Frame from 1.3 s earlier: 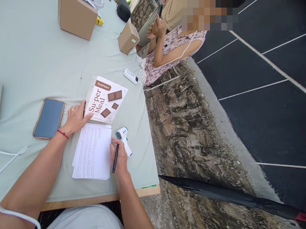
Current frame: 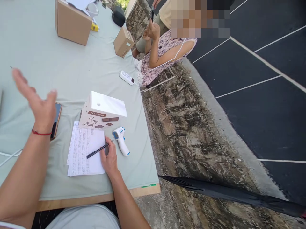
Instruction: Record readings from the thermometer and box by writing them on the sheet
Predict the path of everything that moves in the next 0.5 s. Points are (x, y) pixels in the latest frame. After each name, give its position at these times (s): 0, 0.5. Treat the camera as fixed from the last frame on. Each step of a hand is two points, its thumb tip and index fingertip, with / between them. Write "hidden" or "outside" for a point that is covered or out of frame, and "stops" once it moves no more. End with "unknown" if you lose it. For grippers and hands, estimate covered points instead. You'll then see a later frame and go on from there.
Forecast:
black pen: (97, 151) (95, 145)
left hand: (52, 97)/(27, 77) (81, 102)/(75, 87)

